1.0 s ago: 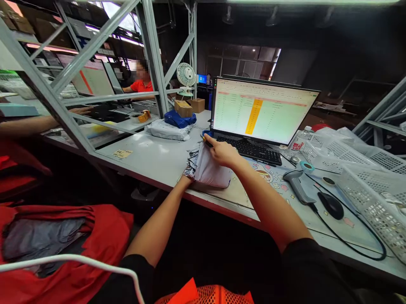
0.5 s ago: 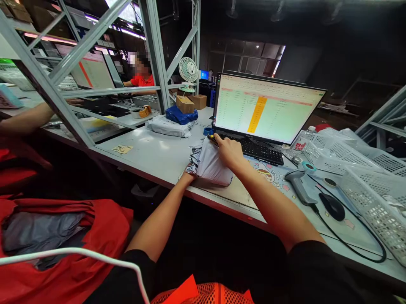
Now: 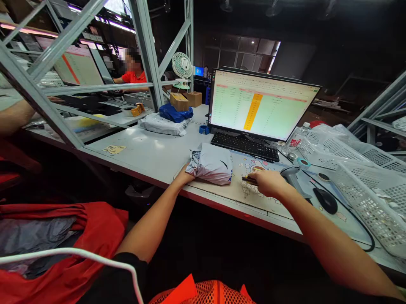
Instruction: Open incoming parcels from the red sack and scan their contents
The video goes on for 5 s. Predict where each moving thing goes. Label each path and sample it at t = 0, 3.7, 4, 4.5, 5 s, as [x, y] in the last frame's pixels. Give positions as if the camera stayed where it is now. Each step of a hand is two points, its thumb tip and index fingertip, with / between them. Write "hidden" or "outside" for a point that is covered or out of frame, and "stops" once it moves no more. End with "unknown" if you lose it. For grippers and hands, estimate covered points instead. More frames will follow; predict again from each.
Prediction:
small grey poly mailer: [213, 165] outside hidden hidden hidden
white and blue beauty box: hidden [205, 176] [228, 159] [229, 175] [228, 175]
yellow and black utility knife: [250, 179] [279, 184] stops
grey barcode scanner: [294, 179] [294, 179] [294, 179] [290, 174] [278, 159]
left hand: [201, 171]/[202, 167] [202, 187]/[205, 177] [219, 171]/[217, 164] [213, 185]/[217, 171] [214, 186]/[215, 165]
right hand: [261, 183]/[250, 180] outside [318, 199]/[319, 194] [286, 183]/[295, 181] [281, 172]/[290, 174]

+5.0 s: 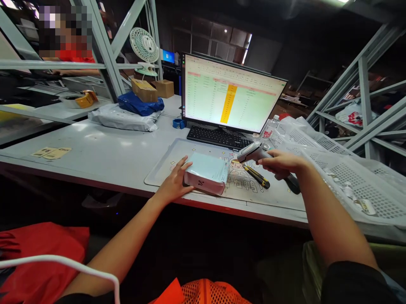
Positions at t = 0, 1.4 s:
grey barcode scanner: [254, 152] [267, 165]

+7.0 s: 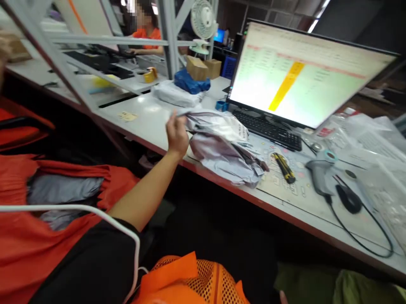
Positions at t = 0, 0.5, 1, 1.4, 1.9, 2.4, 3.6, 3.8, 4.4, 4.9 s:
yellow and black utility knife: [284, 167] [284, 167] [284, 167] [284, 167] [284, 167] hidden [280, 159] [281, 158] [285, 167] [285, 167]
grey barcode scanner: [319, 176] [319, 176] [319, 176] [319, 176] [319, 176] [319, 176] [319, 176] [319, 176] [317, 151] [286, 146]
large crumpled grey poly mailer: [222, 148] [235, 141] [244, 163] [230, 154] [224, 157] [230, 160] [227, 162] [226, 161] [230, 163] [230, 163]
left hand: [170, 110]/[176, 113] [211, 123]/[209, 120] unknown

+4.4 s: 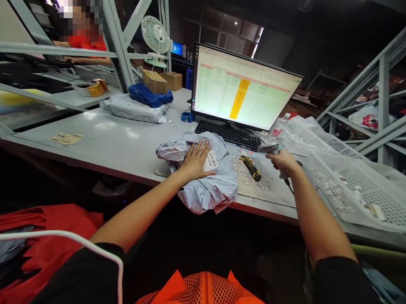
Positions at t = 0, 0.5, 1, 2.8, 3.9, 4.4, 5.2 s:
yellow and black utility knife: [251, 167] [251, 167] [251, 167] [251, 167] [263, 164] [228, 154] [254, 177]
grey barcode scanner: [271, 149] [248, 150] hidden [279, 170] stops
large crumpled grey poly mailer: [202, 173] [202, 173] [199, 176] [204, 170] [204, 167] [204, 173] [196, 180]
left hand: [214, 172]/[210, 147] [213, 172]/[209, 147] [210, 166]/[204, 144] [210, 164]/[208, 144] [182, 136]/[171, 129] [200, 139]/[199, 141] [189, 156]/[184, 154]
right hand: [266, 158]/[269, 160] [248, 161]/[250, 160] unknown

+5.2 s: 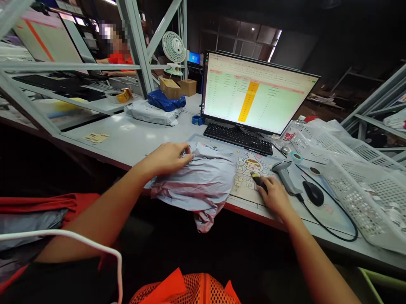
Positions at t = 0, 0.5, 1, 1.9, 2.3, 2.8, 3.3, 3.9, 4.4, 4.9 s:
yellow and black utility knife: [259, 182] [266, 188] stops
large crumpled grey poly mailer: [198, 180] [187, 183] [188, 184] [186, 185] [184, 188] [183, 188] [183, 186] [184, 186] [191, 187] [186, 191]
pale yellow inner bag: hidden [210, 167] [210, 167] [216, 171] [214, 169] [215, 166] [215, 166] [213, 169] [215, 155] [216, 151]
left hand: [192, 156]/[188, 153] [206, 158]/[205, 158] [201, 140]/[203, 139] [209, 167]/[207, 169] [210, 162]/[205, 164] [209, 163]/[207, 165] [207, 162]/[207, 163] [208, 155]/[207, 155] [212, 152]/[213, 151] [211, 161]/[212, 160]
right hand: [259, 183]/[259, 175] [200, 189]/[200, 185] [210, 197]/[214, 204] [211, 184]/[210, 176] [212, 182]/[210, 169] [212, 178]/[208, 166] [210, 175]/[209, 178] [216, 185]/[214, 184] [204, 167]/[207, 165] [204, 172]/[208, 172]

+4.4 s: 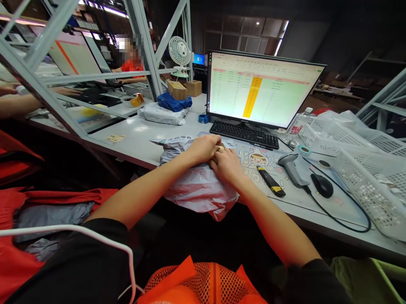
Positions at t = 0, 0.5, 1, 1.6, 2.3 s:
pale yellow inner bag: [219, 149] [220, 146] [217, 143] [213, 140] [197, 173]
left hand: [217, 147]/[218, 146] [216, 155]/[217, 154] [210, 148]/[216, 146] [204, 139]/[200, 131] [194, 136]/[187, 134]
right hand: [209, 160]/[212, 160] [210, 165]/[214, 165] [206, 150]/[207, 152] [199, 154]/[203, 152] [206, 209]/[208, 215]

